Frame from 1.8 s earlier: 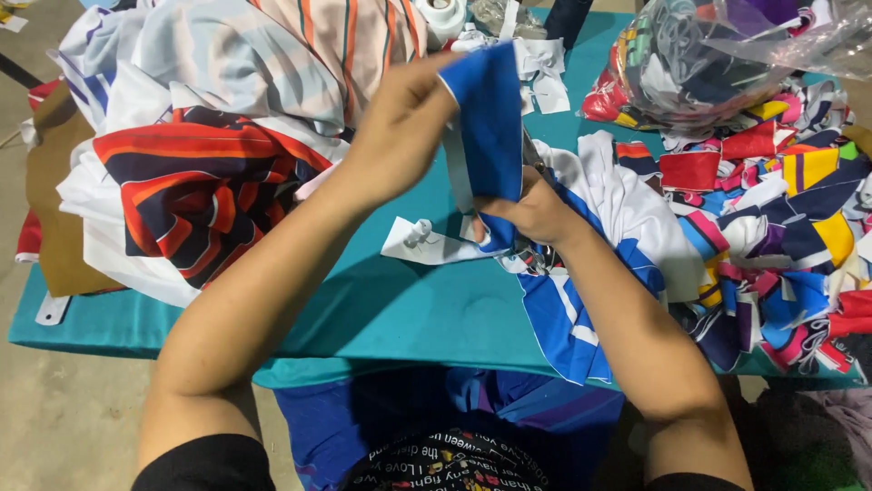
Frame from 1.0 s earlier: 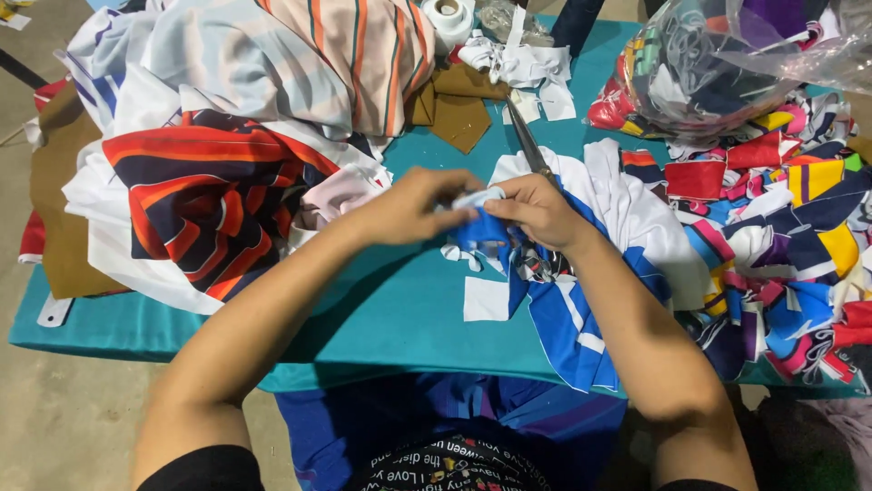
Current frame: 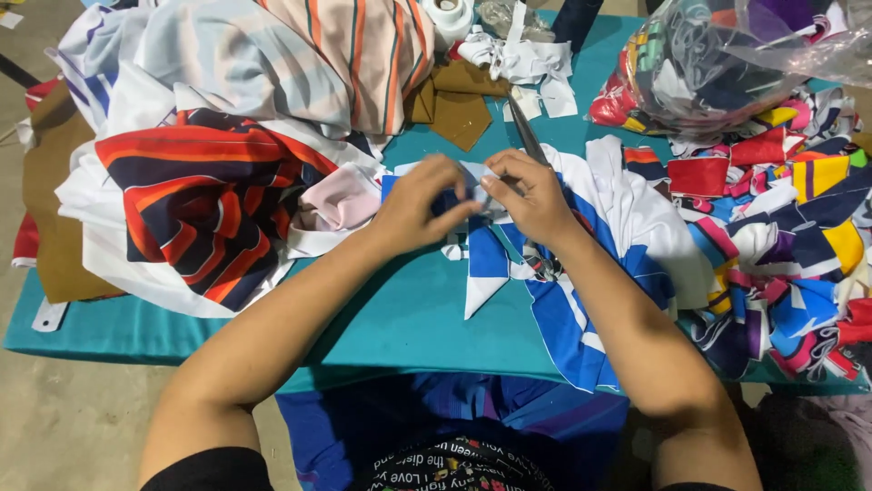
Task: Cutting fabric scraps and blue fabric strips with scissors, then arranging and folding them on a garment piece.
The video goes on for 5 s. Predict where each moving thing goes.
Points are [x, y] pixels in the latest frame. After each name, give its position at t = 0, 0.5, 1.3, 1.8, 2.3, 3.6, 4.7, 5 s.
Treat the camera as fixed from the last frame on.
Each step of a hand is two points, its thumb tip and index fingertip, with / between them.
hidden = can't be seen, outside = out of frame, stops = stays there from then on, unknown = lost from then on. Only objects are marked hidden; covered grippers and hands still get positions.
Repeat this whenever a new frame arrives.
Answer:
long blue fabric strip with white ends: [473, 205] [469, 207] [459, 174] [470, 191] [474, 200] [470, 185] [460, 210] [480, 206]
narrow white fabric strip: hidden hidden hidden hidden [502, 247] [462, 264] stops
left hand: [478, 205]/[463, 197] [457, 184]/[450, 183] [416, 145]/[412, 143] [454, 240]/[476, 229] [454, 199]/[460, 200] [453, 172]/[448, 180] [466, 194]/[458, 175] [471, 191]/[468, 187]
right hand: [483, 178]/[486, 192] [471, 189]/[493, 206] [484, 190]/[490, 190] [499, 155]/[490, 166] [506, 165]/[505, 161] [495, 172]/[501, 166] [479, 190]/[475, 196] [500, 165]/[495, 169]

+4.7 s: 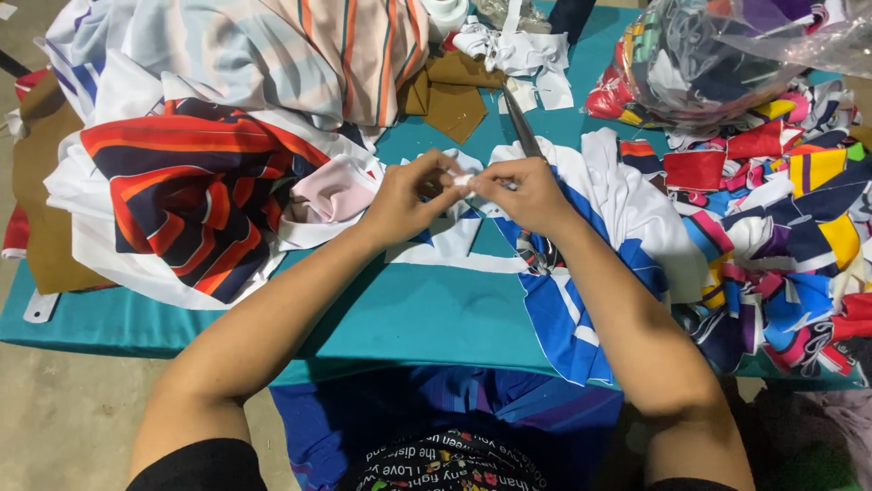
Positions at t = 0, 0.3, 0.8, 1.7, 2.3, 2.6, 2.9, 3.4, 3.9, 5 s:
long blue fabric strip with white ends: [458, 205] [478, 201] [473, 189] [462, 174] [467, 177] [469, 187] [469, 182] [476, 186] [467, 187] [469, 204]
left hand: [464, 189]/[456, 170] [469, 186]/[466, 182] [544, 97]/[541, 76] [442, 175]/[461, 165] [447, 169]/[466, 150] [466, 181]/[467, 177] [459, 166]/[459, 166] [480, 189]/[469, 196] [463, 180]/[466, 175] [473, 189]/[486, 188]
right hand: [477, 184]/[474, 190] [499, 159]/[494, 164] [500, 167]/[503, 155] [499, 172]/[500, 137] [492, 182]/[491, 157] [492, 183]/[489, 154] [490, 187]/[489, 150] [489, 181]/[493, 150] [483, 176]/[483, 144] [503, 210]/[533, 150]

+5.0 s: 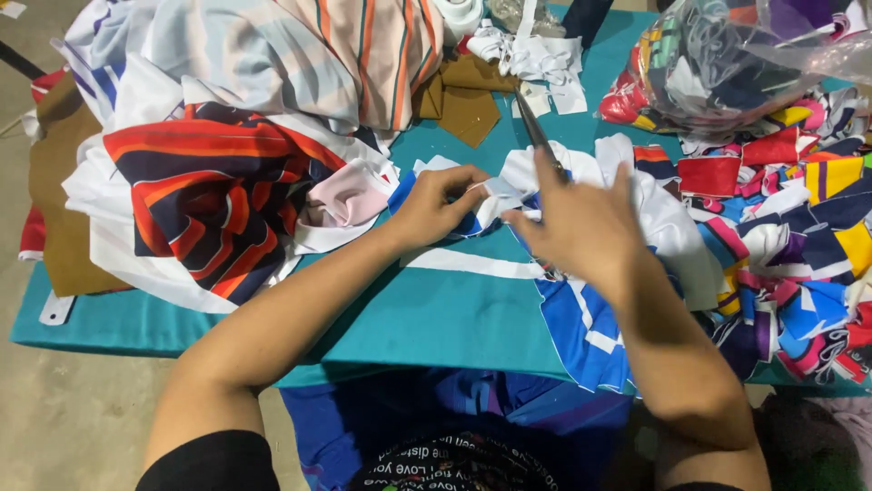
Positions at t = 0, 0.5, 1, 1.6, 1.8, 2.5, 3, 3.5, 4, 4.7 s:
long blue fabric strip with white ends: [477, 207] [478, 197] [480, 199] [492, 183] [505, 174] [511, 166] [501, 158] [467, 110] [488, 157] [496, 152]
left hand: [481, 192]/[494, 191] [476, 180]/[486, 172] [481, 188]/[484, 174] [480, 193]/[487, 180] [450, 187]/[462, 182] [450, 197]/[455, 192] [418, 180]/[436, 154] [352, 95]/[346, 88] [402, 160]/[415, 145] [409, 164]/[425, 109]
right hand: [512, 214]/[542, 154] [486, 195]/[489, 178] [492, 189]/[493, 176] [536, 142]/[541, 131] [592, 121]/[596, 117] [620, 117]/[619, 119] [617, 125]/[621, 118] [641, 115]/[639, 115] stops

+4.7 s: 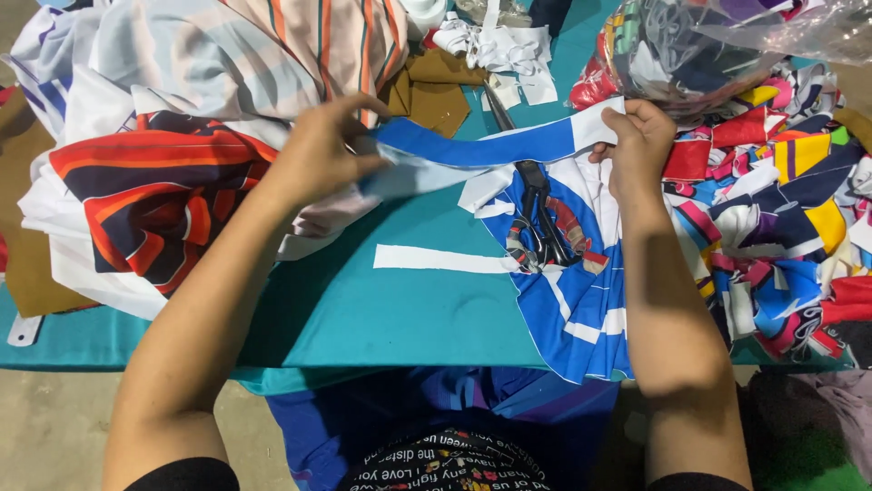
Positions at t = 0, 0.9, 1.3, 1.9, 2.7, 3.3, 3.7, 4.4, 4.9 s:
long blue fabric strip with white ends: [470, 150] [438, 160] [446, 168] [468, 176] [458, 183] [487, 199] [476, 217] [420, 170] [407, 155]
left hand: [381, 166]/[393, 110] [304, 129]/[324, 110] [321, 138]/[334, 111] [335, 166]/[349, 164] [346, 149]/[367, 113] [480, 180]/[515, 143] [465, 203]/[475, 184] [411, 127]/[414, 101] [398, 89]/[395, 63]
right hand: [609, 106]/[612, 107] [625, 171]/[621, 166] [635, 177]/[635, 165] [649, 176]/[642, 153] [608, 179]/[609, 161] [495, 209]/[485, 166] [461, 216]/[456, 139] [464, 211]/[486, 217] [456, 238]/[459, 215]

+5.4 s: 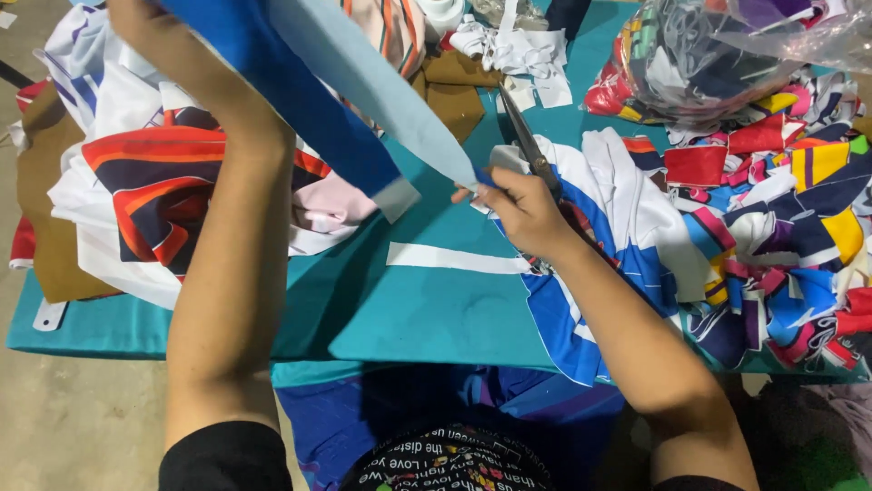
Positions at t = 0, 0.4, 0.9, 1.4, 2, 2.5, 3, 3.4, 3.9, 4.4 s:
long blue fabric strip with white ends: [327, 89] [493, 183] [495, 189] [498, 199] [476, 180] [473, 161] [433, 128] [420, 148] [421, 152] [438, 210]
left hand: [395, 57]/[413, 21] [471, 137]/[499, 137] [465, 140]/[471, 139] [475, 180]/[484, 158] [465, 154]/[476, 139] [454, 112]/[471, 118] [385, 65]/[405, 41] [324, 66]/[350, 65] [304, 66]/[324, 53] [326, 216]/[348, 164]
right hand: [477, 185]/[466, 198] [494, 198]/[490, 158] [503, 185]/[502, 212] [509, 172]/[497, 185] [465, 153]/[452, 164] [471, 167]/[475, 152] [487, 208]/[473, 213] [520, 222]/[520, 232] [529, 233]/[507, 215] [562, 218]/[551, 217]

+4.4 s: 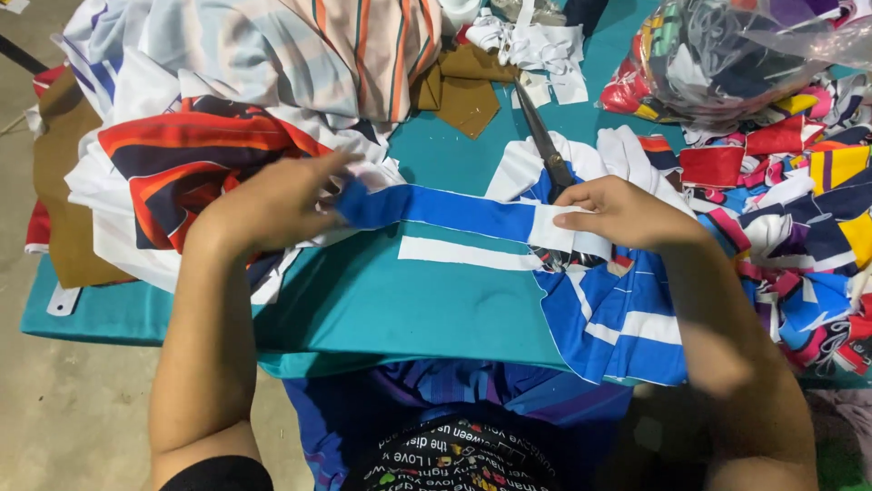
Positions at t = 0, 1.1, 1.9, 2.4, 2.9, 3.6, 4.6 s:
long blue fabric strip with white ends: [443, 210] [465, 224] [463, 224] [464, 223] [465, 222] stops
left hand: [332, 215]/[354, 163] [464, 209]/[464, 207] [473, 200]/[470, 196] [476, 197]/[476, 193] [479, 190]/[476, 187] [482, 188]/[480, 181] [464, 213]/[466, 214]
right hand: [567, 220]/[555, 218] [577, 178]/[566, 143] [506, 207]/[493, 194] [497, 194]/[495, 180] [504, 181]/[503, 175] [493, 195]/[490, 184] [568, 206]/[562, 214]

